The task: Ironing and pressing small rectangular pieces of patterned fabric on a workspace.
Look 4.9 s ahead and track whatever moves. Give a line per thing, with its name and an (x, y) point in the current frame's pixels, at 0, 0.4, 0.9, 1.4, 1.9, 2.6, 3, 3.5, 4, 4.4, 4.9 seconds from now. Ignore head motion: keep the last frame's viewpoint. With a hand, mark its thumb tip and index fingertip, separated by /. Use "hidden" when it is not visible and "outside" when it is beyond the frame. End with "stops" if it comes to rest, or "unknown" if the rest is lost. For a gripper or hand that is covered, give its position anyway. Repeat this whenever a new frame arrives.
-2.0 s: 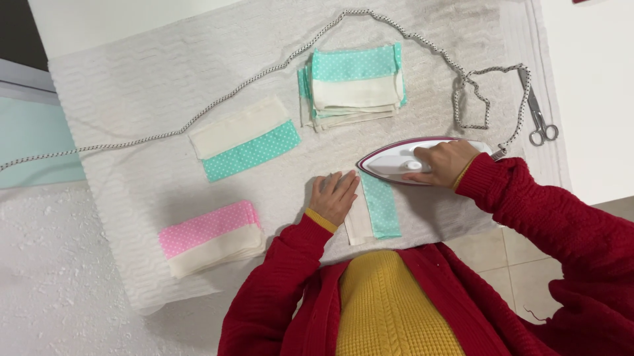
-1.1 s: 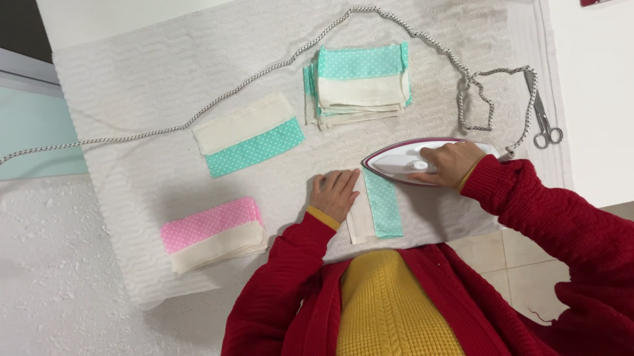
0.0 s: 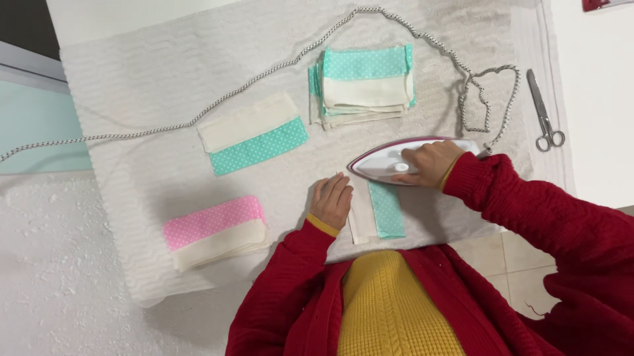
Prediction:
white and magenta corded iron: (410, 163) (395, 163) (387, 160) (401, 162) (414, 165) (389, 165) (413, 164) (472, 159) (477, 160) (477, 160) (470, 163)
teal polka-dot and cream fabric piece: (374, 206) (374, 206) (374, 206) (374, 206) (374, 206) (374, 206) (374, 206) (370, 198) (357, 188) stops
left hand: (349, 195)/(349, 188) (331, 193)/(331, 187) (314, 190)/(310, 177) (327, 193)/(337, 179) (331, 195)/(338, 178) (310, 187)/(311, 173) (331, 185)/(334, 167) (360, 168)/(358, 163) (341, 169)/(332, 144) (322, 202)/(310, 189) (329, 199)/(329, 190)
right hand: (394, 180)/(412, 160) (377, 183)/(397, 165) (369, 177)/(391, 160) (385, 177)/(402, 158) (397, 180)/(413, 162) (372, 185)/(392, 165) (397, 179)/(414, 161) (453, 161)/(475, 142) (363, 219)/(363, 180) (393, 174)/(390, 151) (467, 162)/(480, 154)

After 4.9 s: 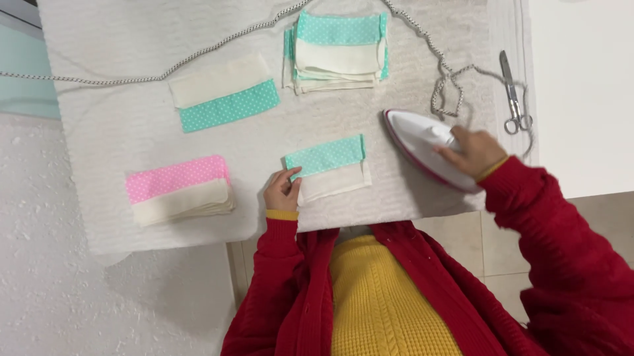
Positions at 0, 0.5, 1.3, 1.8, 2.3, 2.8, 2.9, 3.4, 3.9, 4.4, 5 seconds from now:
white and magenta corded iron: (438, 149) (398, 181) (379, 174) (378, 172) (430, 151) (432, 134) stops
teal polka-dot and cream fabric piece: (328, 169) (328, 166) (324, 174) (325, 175) (325, 168) (317, 144) (307, 133) (325, 22) (328, 39) stops
teal polka-dot and cream fabric piece: (225, 93) (225, 93) (225, 93) (225, 93) (225, 93) (225, 93) (225, 93) (225, 93) (199, 23) (201, 31) (267, 89)
left hand: (298, 178)/(298, 168) (300, 180)/(297, 166) (295, 187)/(289, 165) (297, 189)/(289, 164) (295, 178)/(272, 152) (301, 131)/(299, 123) (289, 107)/(288, 98) outside (266, 46)/(249, 44) (246, 50)/(242, 50) (256, 105)/(258, 103)
right hand: (436, 148)/(450, 142) (400, 181)/(417, 179) (381, 174)/(398, 175) (379, 171)/(394, 175) (435, 146)/(456, 133) (358, 124)/(336, 132) (346, 106)/(310, 123) outside (352, 79)/(360, 61) (358, 85)/(360, 75) (291, 131)/(293, 74)

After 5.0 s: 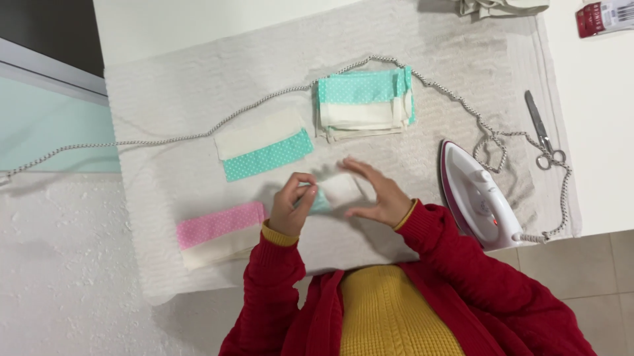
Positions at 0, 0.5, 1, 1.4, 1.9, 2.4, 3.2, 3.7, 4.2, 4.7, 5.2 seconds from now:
white and magenta corded iron: (477, 195) (477, 195) (477, 195) (480, 209) (426, 237) (414, 197) (488, 185) stops
teal polka-dot and cream fabric piece: (332, 194) (380, 216) (372, 219) (369, 226) (378, 223) (378, 223) (381, 224) stops
left hand: (309, 187)/(310, 184) (362, 173)/(359, 168) (375, 256)/(357, 234) (366, 261)/(352, 239) (350, 255)/(344, 245) (347, 234)/(342, 229) (359, 195)/(354, 190) (353, 198)/(356, 192) (348, 205)/(353, 193) (345, 218)/(353, 195) (375, 223)/(368, 195)
right hand: (346, 215)/(346, 163) (390, 240)/(390, 230) (399, 246)/(395, 250) (487, 216)/(508, 201) (418, 254)/(425, 230) (401, 199)/(422, 184) (369, 192)/(366, 181) (377, 193)/(377, 189) (379, 193)/(375, 189) (382, 195)/(372, 187) (389, 199)/(374, 187)

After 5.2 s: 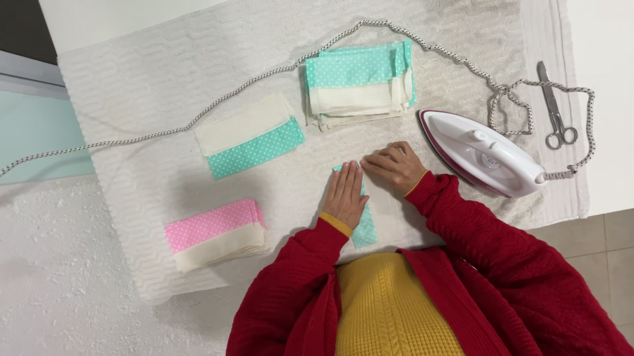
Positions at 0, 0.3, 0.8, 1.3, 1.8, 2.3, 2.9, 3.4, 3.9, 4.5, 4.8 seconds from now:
white and magenta corded iron: (481, 153) (481, 153) (481, 153) (468, 147) (435, 166) (427, 164) (428, 160) (407, 160) (388, 161) (389, 164) (406, 157)
left hand: (366, 197)/(357, 168) (368, 191)/(358, 164) (379, 183)/(365, 156) (381, 179)/(374, 151) (380, 178)/(374, 152) (371, 185)/(358, 159) (372, 182)/(365, 157) (353, 190)/(341, 169) (335, 193)/(319, 172) (320, 185)/(309, 166) (330, 165)/(331, 156)
right hand: (379, 172)/(363, 159) (386, 167)/(372, 155) (389, 164)/(379, 153) (470, 145)/(488, 124) (429, 172)/(445, 156) (419, 172)/(436, 156) (421, 171)/(437, 153) (399, 172)/(409, 152) (381, 173)/(394, 157) (382, 180)/(396, 161) (397, 167)/(406, 145)

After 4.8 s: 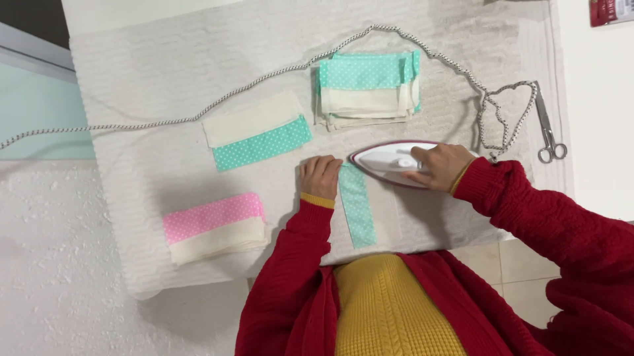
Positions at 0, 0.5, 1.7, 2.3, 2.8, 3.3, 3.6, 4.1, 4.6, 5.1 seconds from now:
white and magenta corded iron: (413, 164) (407, 158) (394, 161) (404, 159) (410, 160) (465, 156) (474, 160) stops
teal polka-dot and cream fabric piece: (369, 204) (372, 202) (370, 201) (370, 201) (370, 201) (368, 201) (373, 196) (359, 196) (360, 197) (369, 203)
left hand: (338, 169)/(339, 159) (336, 173)/(338, 167) (319, 173)/(319, 159) (334, 166)/(333, 162) (334, 158)/(338, 151) (358, 164)/(355, 161) (367, 174)/(364, 164) (332, 222)/(323, 212) (358, 234)/(355, 223) (347, 192)/(342, 184)
right hand: (404, 174)/(413, 154) (397, 168)/(409, 152) (383, 173)/(398, 163) (394, 169)/(408, 158) (399, 168)/(408, 152) (449, 156)/(472, 135) (375, 199)/(381, 164) (373, 170)/(376, 128) (376, 247)/(374, 240) (392, 255)/(381, 232)

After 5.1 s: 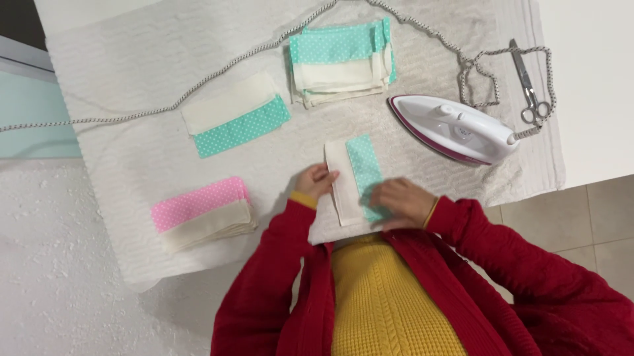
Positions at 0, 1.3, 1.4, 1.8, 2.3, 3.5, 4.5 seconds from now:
white and magenta corded iron: (454, 130) (454, 130) (454, 130) (454, 130) (454, 130) (454, 130) (416, 149)
left hand: (336, 173)/(331, 167) (327, 154)/(333, 146) (327, 158)/(333, 147) (329, 162)/(332, 151) (328, 159)/(352, 139) (329, 159)/(354, 140) (337, 155)/(354, 139)
right hand: (381, 230)/(368, 208) (359, 146)/(357, 140) (360, 146)/(357, 140) (362, 147)/(355, 142) (371, 150)/(358, 142) (410, 133)/(400, 124) (404, 154)/(420, 139)

